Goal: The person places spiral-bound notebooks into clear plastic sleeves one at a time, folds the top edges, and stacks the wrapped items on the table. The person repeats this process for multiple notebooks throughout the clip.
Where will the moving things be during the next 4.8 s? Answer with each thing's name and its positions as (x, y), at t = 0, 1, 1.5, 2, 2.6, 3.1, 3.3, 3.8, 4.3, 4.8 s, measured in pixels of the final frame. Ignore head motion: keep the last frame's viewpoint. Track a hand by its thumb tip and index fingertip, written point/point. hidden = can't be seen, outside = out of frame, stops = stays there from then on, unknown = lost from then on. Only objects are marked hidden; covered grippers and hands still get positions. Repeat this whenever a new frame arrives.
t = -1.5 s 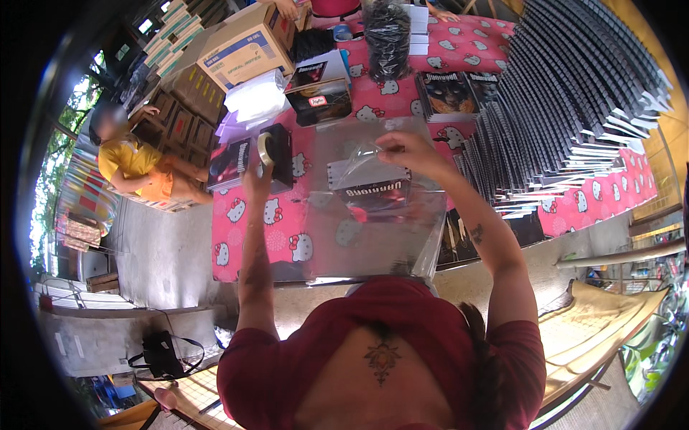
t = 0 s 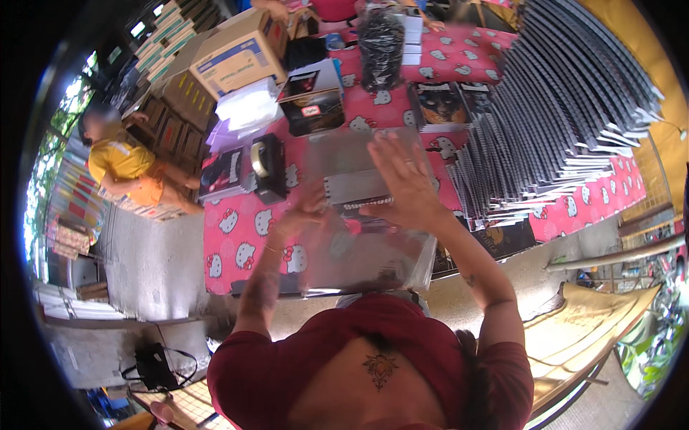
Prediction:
plastic-wrapped notebook bundle: (364, 200) (218, 163) (213, 169) stops
stack of black Warriors spiral notebooks: hidden hidden hidden (612, 56) (608, 49) outside outside outside (249, 202) (257, 237)
left hand: (331, 209)/(329, 175) (202, 176)/(208, 178) (190, 183)/(194, 198) (559, 55)/(590, 5) (566, 38)/(586, 9) outside (587, 27)/outside unknown
right hand: (367, 205)/(378, 145) (422, 247)/(424, 226) (474, 241)/(478, 223) (635, 128)/(636, 104) (631, 79)/(635, 42) unknown

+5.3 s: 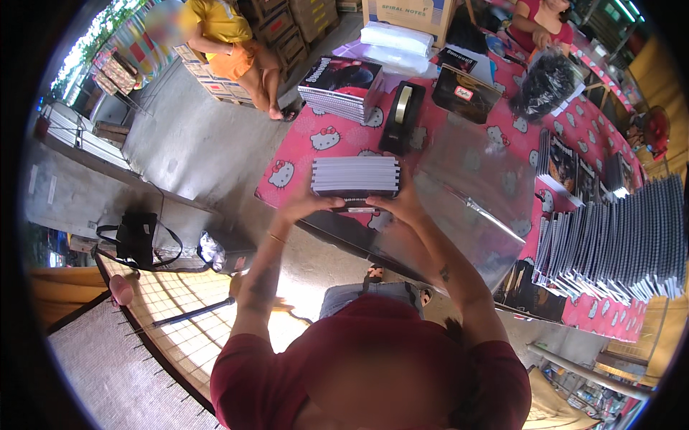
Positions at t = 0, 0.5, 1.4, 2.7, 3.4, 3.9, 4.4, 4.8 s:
stack of black Warriors spiral notebooks: (355, 183) (364, 178) (476, 203) stops
clear plastic wrapping sheet: (474, 183) (474, 183) (474, 183) (464, 220) (466, 205) (471, 207) (482, 198) (476, 195)
left hand: (340, 204)/(327, 162) (366, 203)/(358, 147) (470, 193)/(444, 190) (423, 235)/(423, 223) (433, 173)/(431, 179) (434, 171)/(432, 178) (477, 138)/(472, 137) (491, 158)/(493, 157)
right hand: (366, 202)/(385, 159) (368, 201)/(381, 160) (506, 216)/(499, 220) (483, 273)/(491, 270) (511, 240)/(508, 239) (521, 247)/(518, 246) (447, 239)/(466, 217) (452, 238)/(467, 218)

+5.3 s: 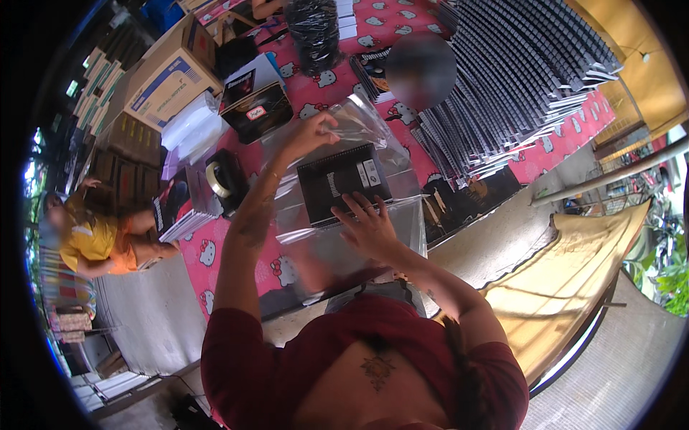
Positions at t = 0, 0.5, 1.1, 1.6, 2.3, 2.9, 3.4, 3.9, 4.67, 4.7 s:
stack of black Warriors spiral notebooks: (343, 185) (340, 184) (337, 184) (341, 183) (338, 183) (342, 183) (341, 184) (335, 185) (320, 185) (322, 183)
clear plastic wrapping sheet: (340, 167) (339, 179) (332, 180) (338, 186) (335, 188) (332, 189) (336, 186) (339, 186) (313, 179) (314, 177)
left hand: (334, 138)/(336, 133) (347, 188)/(350, 176) (343, 190)/(344, 173) (346, 187)/(344, 175) (352, 201)/(350, 188) (227, 214)/(228, 211) (257, 217)/(257, 218) (353, 189)/(335, 200) (277, 204)/(270, 190) (275, 203)/(267, 188)
right hand: (346, 235)/(336, 210) (343, 228)/(337, 205) (369, 145)/(361, 143) (404, 169)/(407, 158) (365, 215)/(356, 186) (373, 212)/(361, 186) (371, 211)/(361, 185) (361, 212)/(358, 186) (348, 127)/(343, 137) (350, 126)/(344, 134)

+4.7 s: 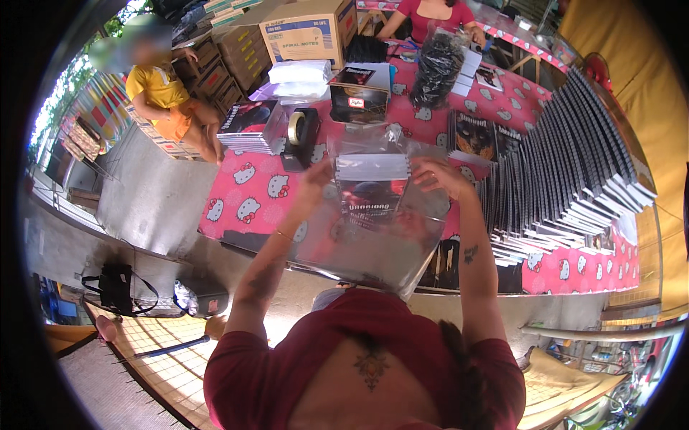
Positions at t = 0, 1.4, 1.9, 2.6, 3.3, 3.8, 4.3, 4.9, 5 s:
stack of black Warriors spiral notebooks: (371, 186) (352, 183) (354, 180) (370, 183) stops
clear plastic wrapping sheet: (371, 173) (354, 171) (356, 170) (372, 169) (371, 177) (371, 168) stops
left hand: (330, 171)/(331, 157) (284, 165)/(284, 167) (335, 145)/(343, 135) (366, 147)/(370, 143) (383, 154)/(382, 119) (348, 136)/(350, 138) (356, 134)/(351, 122) (364, 124)/(368, 114) (363, 111)/(365, 103)
right hand: (422, 154)/(413, 160) (331, 164)/(341, 148) (336, 162)/(342, 150) (403, 179)/(420, 143) (374, 189)/(369, 167) (364, 125)/(360, 111) (364, 128)/(359, 116) (369, 150)/(363, 137) (367, 146)/(362, 137)

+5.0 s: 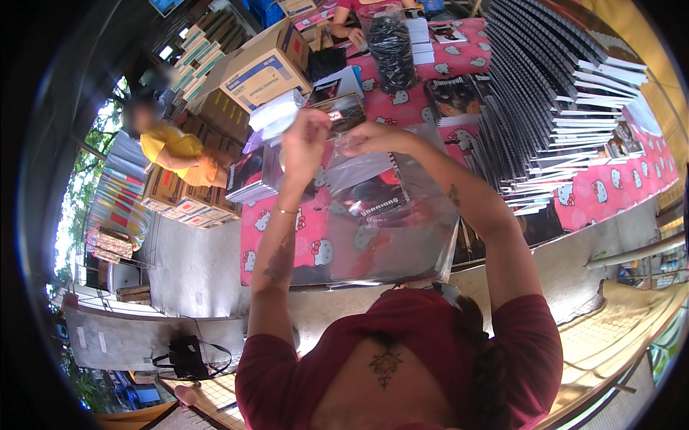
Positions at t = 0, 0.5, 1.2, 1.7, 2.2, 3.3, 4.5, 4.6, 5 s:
stack of black Warriors spiral notebooks: (367, 186) (366, 184) (368, 188) (369, 188) (369, 188) (367, 189) (375, 189) (370, 191) (352, 189)
clear plastic wrapping sheet: (364, 174) (362, 172) (365, 178) (367, 179) (367, 181) (365, 180) (369, 175) (365, 179) (350, 179)
left hand: (325, 126)/(323, 118) (345, 167)/(350, 158) (346, 178)/(343, 167) (351, 158)/(353, 153) (289, 189)/(290, 190) (352, 164)/(356, 157) (294, 163)/(299, 159) (280, 181)/(275, 183) (293, 202)/(298, 201)
right hand: (347, 154)/(342, 147) (338, 140)/(329, 120) (374, 182)/(370, 168) (368, 163)/(369, 153) (369, 160)/(370, 153) (368, 162)/(368, 139) (397, 136)/(391, 134) (382, 150)/(383, 140) (329, 190)/(326, 174)

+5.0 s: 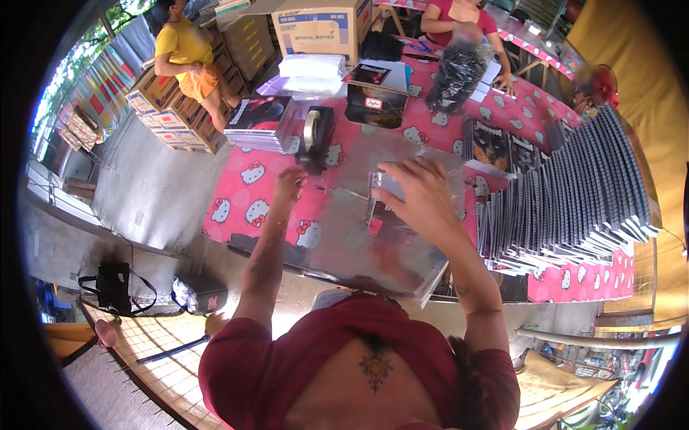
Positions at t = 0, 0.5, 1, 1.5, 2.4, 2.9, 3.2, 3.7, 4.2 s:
left hand: (297, 168)/(302, 168) (299, 170)/(301, 169) (373, 166)/(381, 155) (406, 170)/(411, 167) (423, 177)/(427, 141) (389, 174)/(395, 163) (386, 180)/(394, 164) (397, 194)/(395, 180) (399, 175)/(391, 173)
right hand: (379, 188)/(384, 171) (379, 196)/(387, 176) (371, 189)/(379, 164) (424, 229)/(426, 199) (412, 223)/(410, 191) (421, 156)/(432, 140) (422, 203)/(419, 164) (413, 204)/(417, 188) (414, 179)/(412, 164)

